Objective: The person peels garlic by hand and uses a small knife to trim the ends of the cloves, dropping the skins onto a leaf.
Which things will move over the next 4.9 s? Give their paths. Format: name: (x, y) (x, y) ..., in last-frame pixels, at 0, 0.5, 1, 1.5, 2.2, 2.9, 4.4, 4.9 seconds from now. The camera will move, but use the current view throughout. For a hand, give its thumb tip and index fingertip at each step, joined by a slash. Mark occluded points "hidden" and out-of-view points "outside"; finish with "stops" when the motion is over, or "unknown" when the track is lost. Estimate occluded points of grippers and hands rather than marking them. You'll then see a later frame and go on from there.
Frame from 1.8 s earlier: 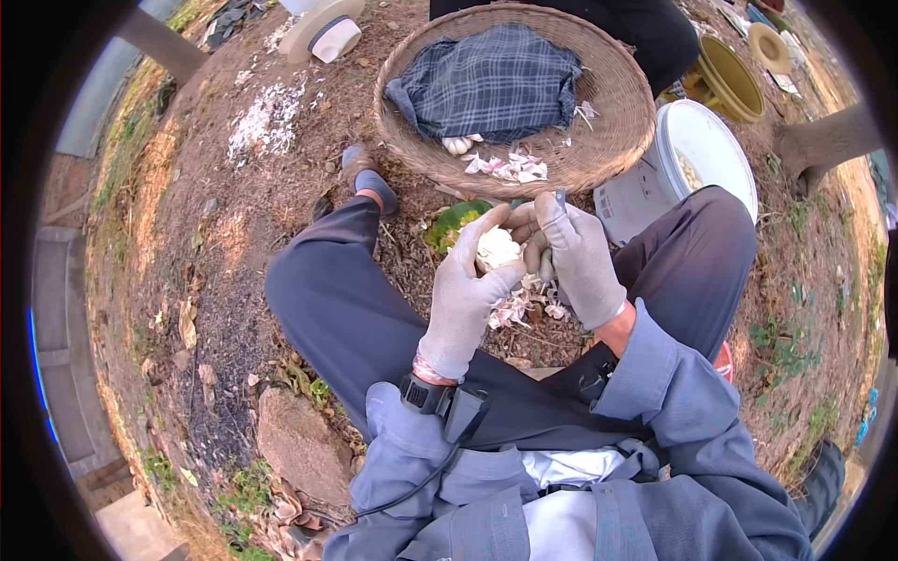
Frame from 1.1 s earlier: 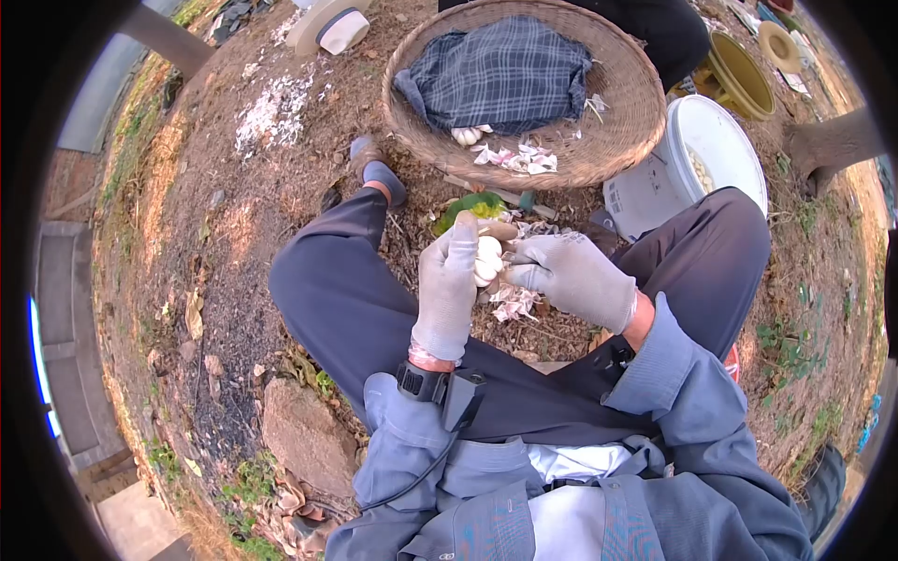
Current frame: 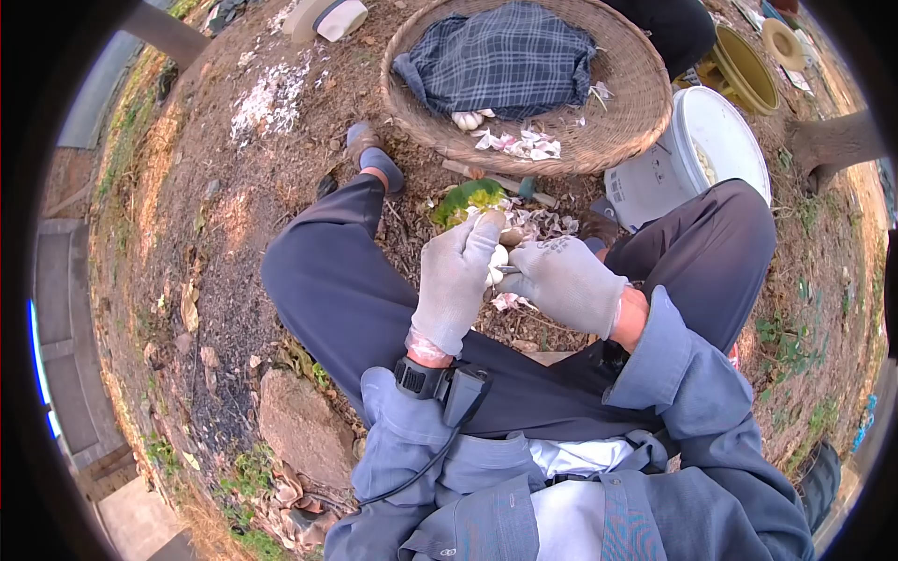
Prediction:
white garlic bulb: (495, 264) (489, 267) (485, 261) (484, 243) (479, 243) (487, 279) (477, 269) (474, 274)
small metal knife: (511, 269) (505, 273) (513, 251) (523, 227) (537, 218) (545, 211) (555, 203) (549, 208)
left hand: (493, 213)/(513, 233) (482, 213)/(510, 239) (473, 213)/(513, 241) (462, 202)/(500, 217) (452, 202)/(493, 211) (511, 241)/(517, 231) (482, 228)/(487, 223) (481, 234)/(484, 229)
right hand: (501, 288)/(517, 274) (511, 283)/(523, 280) (517, 278)/(520, 274) (487, 256)/(499, 234) (509, 228)/(502, 233) (522, 229)/(506, 213) (538, 208)/(524, 200) (530, 214)/(517, 208)

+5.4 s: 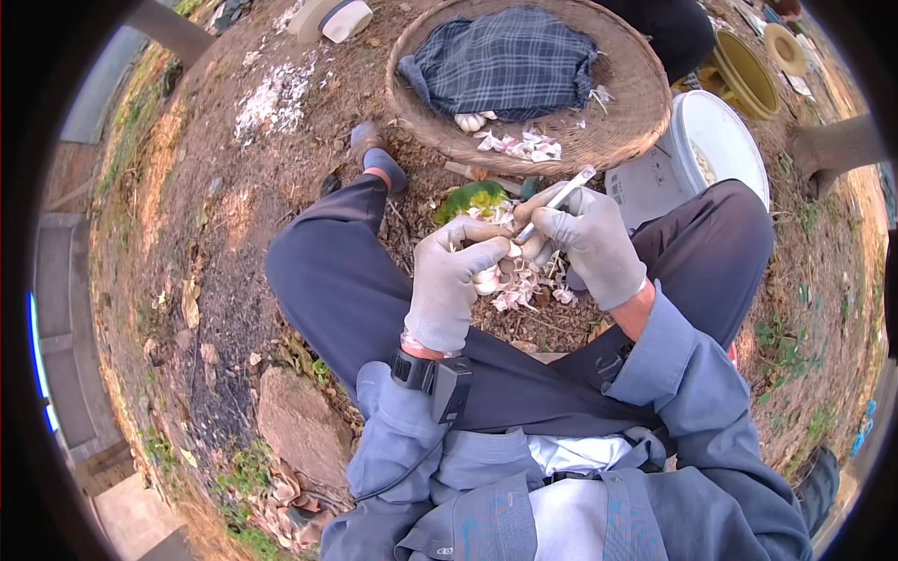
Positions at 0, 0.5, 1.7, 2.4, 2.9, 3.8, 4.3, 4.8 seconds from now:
white garlic bulb: (485, 279) (495, 281) (476, 261) (481, 261) (488, 262) (482, 265) (490, 273) (473, 279)
garlic clove: (512, 248) (510, 232) (488, 217) (493, 218) (504, 220) (501, 221) (503, 217) (500, 239)
left hand: (500, 241)/(503, 236) (509, 241)/(508, 236) (472, 225)/(468, 218) (477, 228)/(471, 220) (486, 228)/(482, 220) (487, 224)/(484, 218) (500, 229)/(498, 227) (476, 232)/(487, 243)
right hand: (538, 212)/(524, 214) (521, 224)/(519, 209) (520, 212)/(513, 195) (541, 199)/(524, 195) (552, 194)/(531, 197) (524, 208)/(513, 211) (517, 227)/(515, 218) (509, 246)/(503, 233)

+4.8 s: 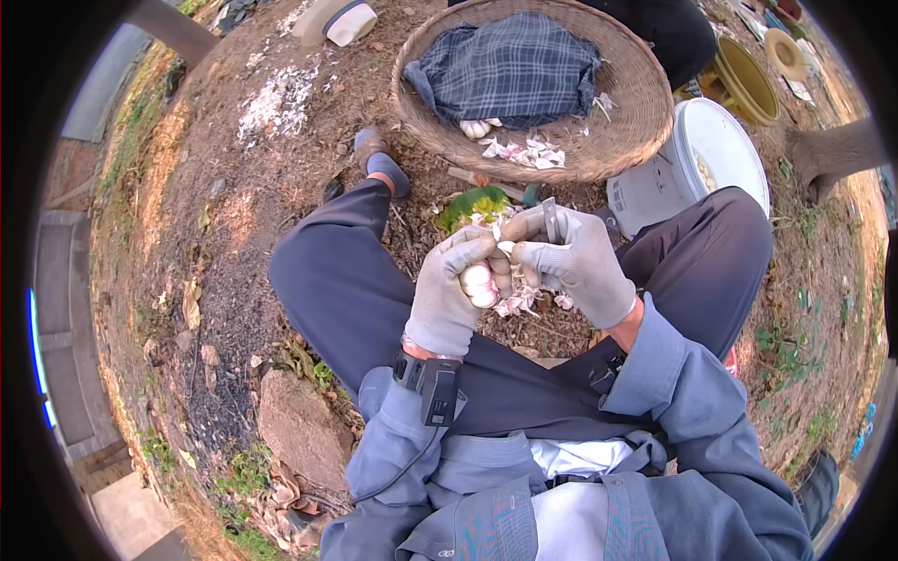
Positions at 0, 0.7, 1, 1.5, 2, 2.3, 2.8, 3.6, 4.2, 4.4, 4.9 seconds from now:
white garlic bulb: (478, 285) (482, 275) (482, 283) (479, 263) (479, 253) (493, 251) (498, 249) (503, 244) (511, 248) (506, 251) (501, 265)
small metal knife: (551, 223) (569, 218) (617, 197) (614, 197) (518, 251) (537, 227) (532, 229) (548, 211) (562, 209) stops
garlic clove: (505, 245) (534, 220) (589, 178) hidden hidden hidden hidden hidden hidden hidden hidden
left hand: (482, 238)/(492, 249) (482, 230)/(490, 235) (488, 233)/(489, 242) (450, 217)/(491, 224) (446, 210)/(493, 219) (469, 213)/(500, 232) (478, 209)/(498, 236) (474, 203)/(499, 222) (486, 209)/(509, 211) (480, 209)/(506, 211) (504, 222)/(514, 219)
right hand: (514, 253)/(509, 240) (542, 216)/(526, 216) (602, 176)/(581, 171) (592, 174)/(574, 161) (485, 274)/(491, 231) (499, 243)/(495, 227) (497, 244)/(493, 233) (515, 213)/(502, 226) (526, 217)/(517, 224) (523, 220)/(515, 221) (528, 224)/(518, 211)

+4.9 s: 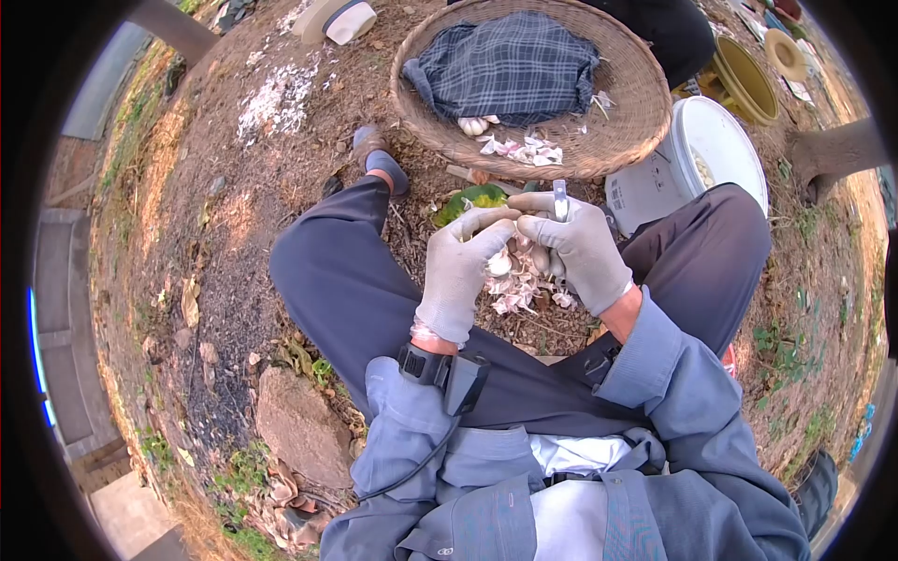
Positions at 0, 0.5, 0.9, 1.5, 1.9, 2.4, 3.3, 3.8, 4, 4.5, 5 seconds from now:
white garlic bulb: (498, 261) (491, 261) (481, 258) (475, 254) (480, 259) (491, 262) (490, 259) (486, 264) stops
small metal knife: (560, 205) (564, 228) (557, 207) (550, 203) (558, 200) (559, 200) (556, 204) (538, 224) (541, 222) (545, 219) (554, 215)
garlic clove: (514, 223) (515, 228) (500, 221) (491, 219) (500, 223) (515, 230) (509, 219) (505, 227) stops
left hand: (501, 218)/(511, 214) (497, 227)/(501, 222) (483, 222)/(486, 222) (473, 219)/(476, 216) (481, 223)/(486, 220) (493, 227)/(500, 220) (498, 224)/(498, 213) (496, 220)/(496, 221) (491, 221)/(491, 224) (495, 222)/(500, 227) (491, 223)/(500, 230)
right hand: (525, 220)/(516, 207) (566, 172)/(526, 206) (576, 168)/(536, 192) (542, 196)/(529, 192) (558, 190)/(536, 194) (554, 191)/(535, 195) (520, 221)/(516, 217) (511, 241)/(515, 218) (511, 242)/(516, 220) (513, 238)/(521, 219) (514, 238)/(513, 224)

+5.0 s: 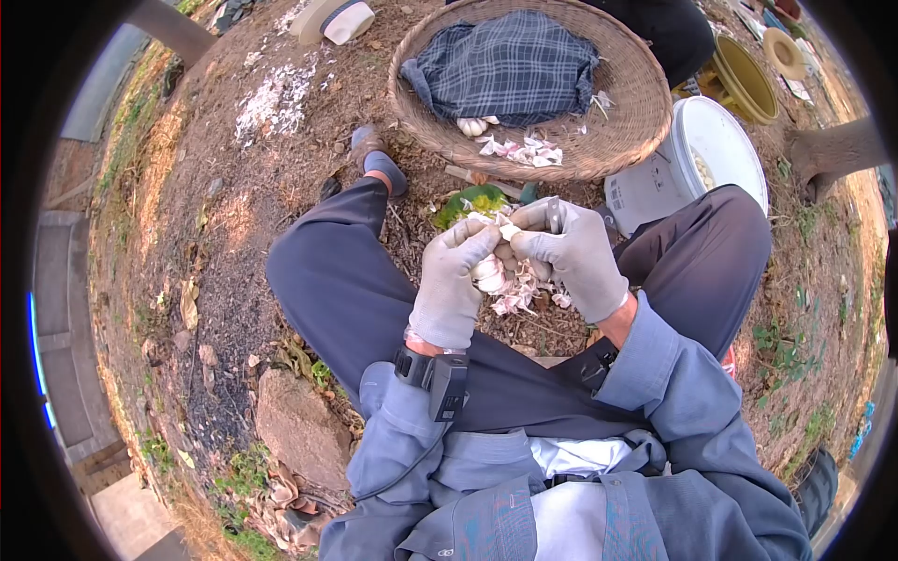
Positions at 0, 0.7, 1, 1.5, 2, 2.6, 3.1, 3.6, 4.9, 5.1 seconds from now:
white garlic bulb: (488, 273) (479, 268) (475, 265) (463, 263) (470, 273) (480, 253) (488, 249) (499, 248) (485, 260) (490, 263)
small metal knife: (554, 217) (553, 215) (558, 212) (560, 213) (654, 195) (564, 223) (515, 248) (545, 221) (567, 208) (564, 211)
garlic clove: (509, 231) (509, 234) (509, 234) (510, 231) (645, 142) hidden hidden hidden hidden hidden
left hand: (491, 225)/(500, 232) (493, 227)/(492, 234) (467, 219)/(477, 223) (454, 221)/(464, 221) (465, 223)/(475, 226) (452, 213)/(490, 229) (460, 203)/(500, 227) (466, 200)/(502, 225) (493, 227)/(495, 226) (494, 228)/(497, 228)
right hand: (514, 241)/(513, 227) (522, 219)/(513, 232) (525, 229)/(509, 218) (521, 237)/(505, 215) (663, 154)/(642, 130) (526, 233)/(520, 203) (486, 259)/(490, 228) (507, 219)/(500, 210) (524, 222)/(516, 216) (518, 226)/(515, 219)

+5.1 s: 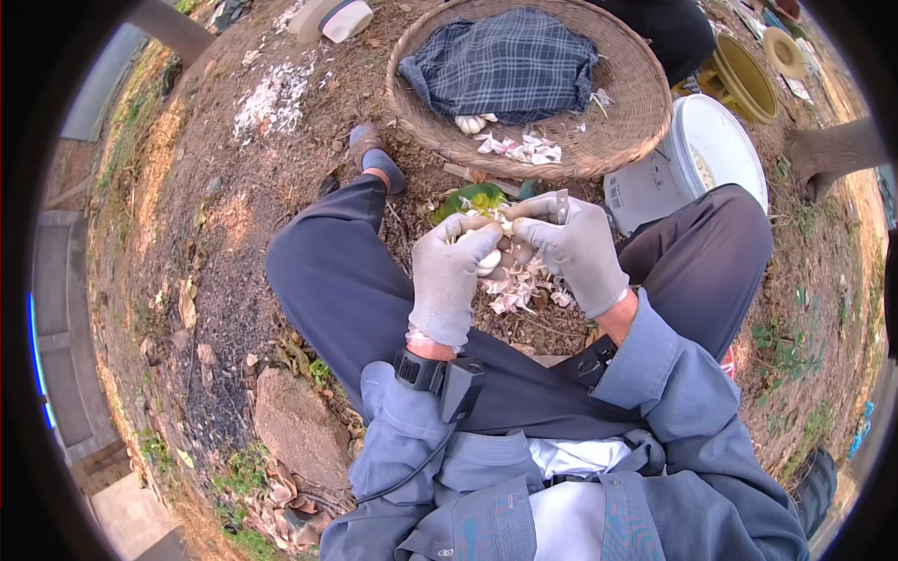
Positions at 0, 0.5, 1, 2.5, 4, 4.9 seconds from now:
white garlic bulb: (488, 261) (484, 268) (486, 267) (473, 262) (495, 257) (451, 244)
garlic clove: (505, 226) (505, 234) (507, 226) (523, 219) (524, 235) (519, 229)
left hand: (492, 226)/(495, 226) (491, 232)/(494, 237) (491, 231)/(499, 234) (474, 228)/(485, 230) (512, 241)/(510, 236) (474, 225)/(475, 223)
right hand: (517, 224)/(513, 217) (518, 229)/(514, 221) (519, 219)/(505, 216) (541, 203)/(516, 213) (532, 211)/(520, 227) (521, 233)/(511, 221)

